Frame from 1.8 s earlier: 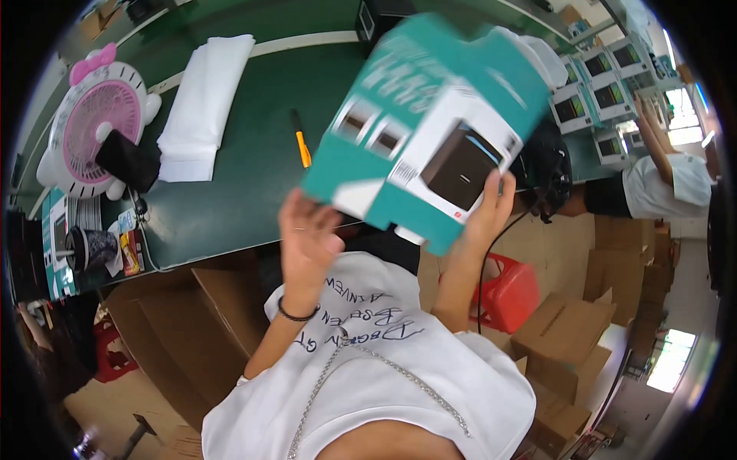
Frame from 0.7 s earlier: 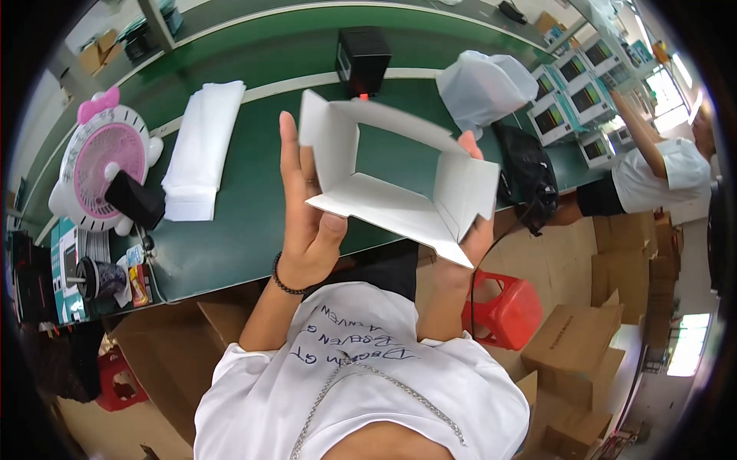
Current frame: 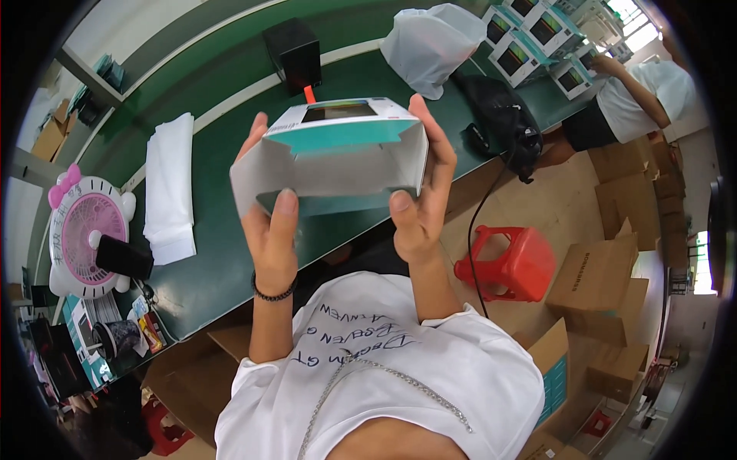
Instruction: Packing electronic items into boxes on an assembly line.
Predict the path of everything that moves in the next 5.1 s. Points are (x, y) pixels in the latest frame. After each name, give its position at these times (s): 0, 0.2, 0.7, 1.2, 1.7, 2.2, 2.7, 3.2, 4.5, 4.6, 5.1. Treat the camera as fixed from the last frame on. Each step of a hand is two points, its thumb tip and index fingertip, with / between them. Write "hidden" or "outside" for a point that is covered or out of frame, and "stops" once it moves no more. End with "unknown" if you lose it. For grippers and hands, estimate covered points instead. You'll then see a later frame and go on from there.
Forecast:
teal and white speaker box: (334, 155) (344, 155) (349, 154) (339, 149) (339, 149) (318, 149) stops
speaker wrapped in white bag: (431, 46) (431, 46) (431, 46) (431, 46) (431, 46) (431, 46) (422, 46) (478, 149) (494, 151) stops
left hand: (289, 191)/(258, 130) (300, 180)/(272, 121) (312, 168)/(272, 119) (294, 168)/(275, 126) (330, 181)/(275, 136) (318, 193)/(252, 147) (282, 196)/(213, 146) (442, 149)/(413, 108) (447, 126)/(435, 104) (450, 130)/(446, 117) (452, 132)/(452, 102)
right hand: (396, 198)/(430, 113) (398, 188)/(432, 111) (410, 169)/(424, 113) (385, 177)/(399, 123) (363, 177)/(393, 150) (435, 61)/(475, 58) (452, 36)/(465, 41) (493, 138)/(496, 133) (498, 131)/(491, 127) (498, 131)/(491, 127) (453, 144)/(473, 102)

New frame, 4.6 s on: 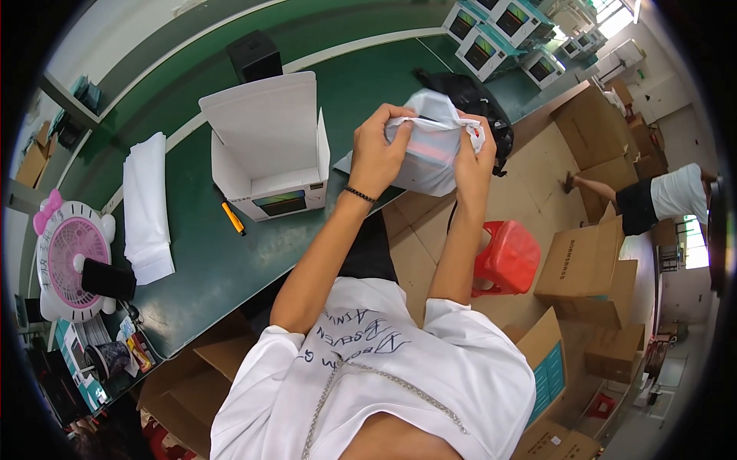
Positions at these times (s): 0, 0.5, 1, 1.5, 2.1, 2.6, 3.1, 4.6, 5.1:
teal and white speaker box: (269, 161) (269, 161) (269, 161) (279, 192) (287, 150) (285, 143) (285, 143) (285, 143) (283, 150)
speaker wrapped in white bag: (426, 147) (419, 148) (407, 154) (121, 228) (207, 170) (278, 163) (288, 142) (244, 156) (237, 183)
coiled black cable: hidden hidden hidden hidden hidden hidden hidden (395, 63) (271, 134)
left hand: (413, 129)/(408, 116) (414, 131)/(413, 100) (359, 251)/(333, 206) (225, 159)/(217, 142) (227, 153)/(225, 133) (340, 185)/(314, 160) (340, 189)/(315, 170) (339, 164)/(308, 146) (351, 164)/(316, 134)
right hand: (463, 126)/(455, 121) (416, 143)/(433, 99) (473, 133)/(473, 131) (435, 58)/(422, 45) (305, 147)/(300, 121) outside outside (418, 48)/(420, 29) (287, 120)/(291, 98)

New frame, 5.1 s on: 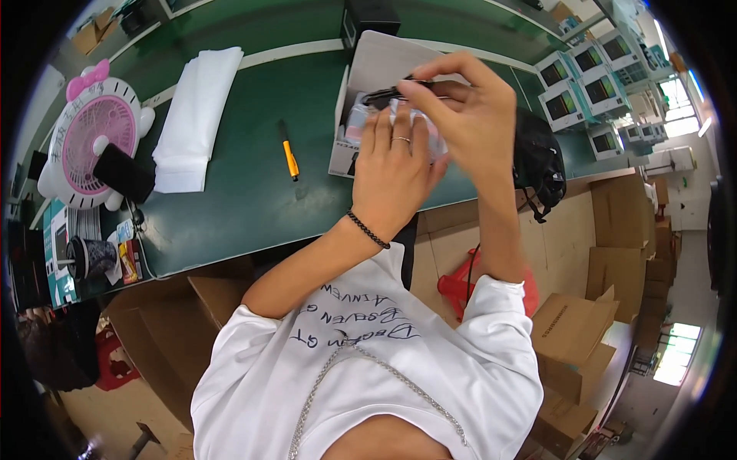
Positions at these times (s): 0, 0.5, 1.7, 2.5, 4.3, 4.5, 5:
teal and white speaker box: (386, 115) (371, 127) (391, 123) (384, 138) (553, 62) hidden hidden
speaker wrapped in white bag: (386, 124) (364, 126) (394, 126) hidden hidden hidden hidden
black speaker with orange strap: (371, 18) (371, 18) (371, 18) (371, 18) (371, 18) (371, 18) (361, 71)
coiled black cable: (389, 94) (376, 81) hidden hidden hidden hidden hidden
left hand: (433, 156)/(416, 114) (436, 170)/(426, 122) (379, 124)/(389, 113) (352, 154)/(362, 114) (324, 151)/(319, 112) (271, 145)/(259, 117) (220, 112)/(203, 105)
right hand: (411, 89)/(424, 72) (363, 78)/(374, 70) (419, 137)/(438, 106) (409, 164)/(418, 132) (517, 55)/(556, 50) (368, 38)/(421, 11) (412, 65)/(383, 30)

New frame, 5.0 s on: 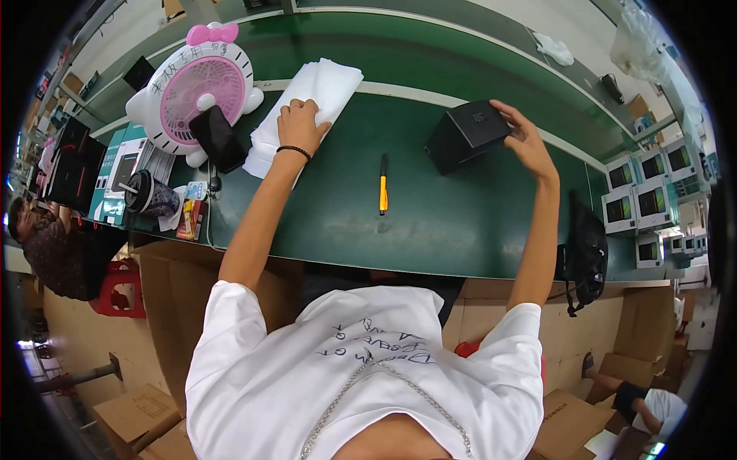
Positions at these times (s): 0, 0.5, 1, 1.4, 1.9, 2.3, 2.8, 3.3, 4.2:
black speaker with orange strap: (466, 136) (460, 137) (462, 153) stops
white foam bag: (309, 109) (306, 114) (327, 128) (433, 238) (430, 269) (418, 279) (434, 280) (432, 270) (424, 256)
left hand: (327, 122)/(312, 109) (313, 102)/(309, 98) (329, 84)/(318, 77) (382, 232)/(375, 187) (397, 215)/(395, 205) (418, 235)/(409, 214) (410, 254)/(407, 241) (399, 225)/(397, 209) (370, 223)/(390, 205)
right hand: (509, 144)/(493, 104) (481, 134)/(488, 100) (462, 138)/(497, 103) (442, 229)/(464, 199) (475, 247)/(482, 226) (439, 272)/(461, 228) (466, 241)/(474, 220) (468, 252)/(478, 224) (466, 305)/(472, 289)

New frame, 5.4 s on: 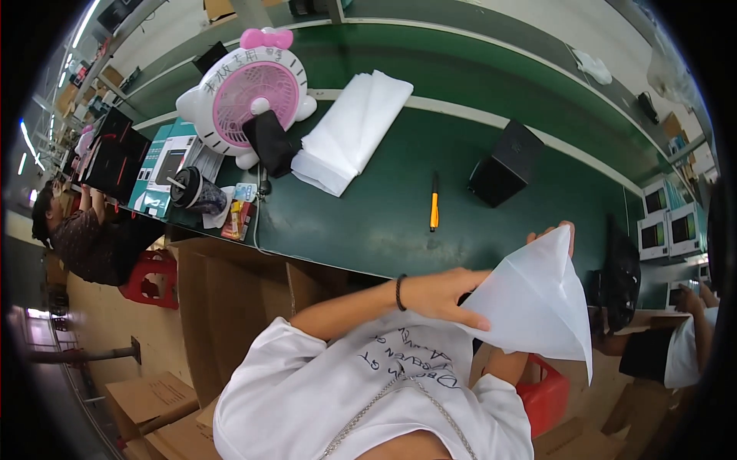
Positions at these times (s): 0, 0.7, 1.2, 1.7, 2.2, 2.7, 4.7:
black speaker with orange strap: (507, 163) (507, 163) (507, 163) (522, 168) (536, 173) (549, 177) hidden
white foam bag: (536, 299) (536, 272) (541, 164) (511, 142) (505, 152) (515, 177) (594, 180)
left hand: (483, 314)/(497, 292) (486, 221)/(490, 211) (492, 110)/(492, 111) (470, 138)/(465, 134) (471, 197)/(498, 137) (512, 136)/(528, 160) unknown
right hand: (562, 236)/(557, 235) (557, 200)/(551, 200) (541, 187)/(543, 173) (516, 184)/(529, 170) (483, 203)/(499, 153) (535, 172)/(545, 173) (608, 143)/(645, 138)

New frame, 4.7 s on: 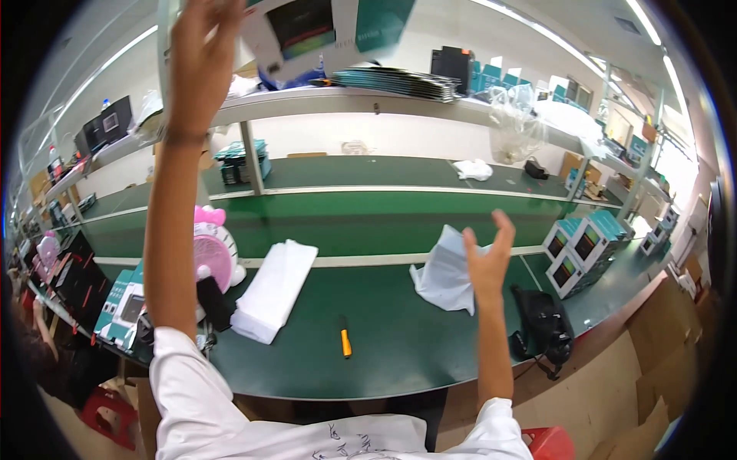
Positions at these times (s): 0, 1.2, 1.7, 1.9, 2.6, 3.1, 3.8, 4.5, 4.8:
teal and white speaker box: (322, 32) (368, 315) (407, 299) (382, 289) (387, 307) stops
left hand: (255, 11)/(255, 7) (341, 334)/(338, 318) (367, 334)/(343, 290) (336, 331)/(297, 255) (350, 305)/(332, 263) (376, 319)/(354, 280) (376, 350)/(352, 287) (444, 216)/(427, 223) (434, 222)/(432, 225)
right hand: (467, 238)/(499, 213) (408, 334)/(440, 301) (450, 279)/(480, 251) (450, 317)/(448, 268) (426, 324)/(450, 285) (404, 324)/(432, 304) (467, 256)/(484, 246) (497, 239)/(502, 242) (494, 250)/(500, 240)

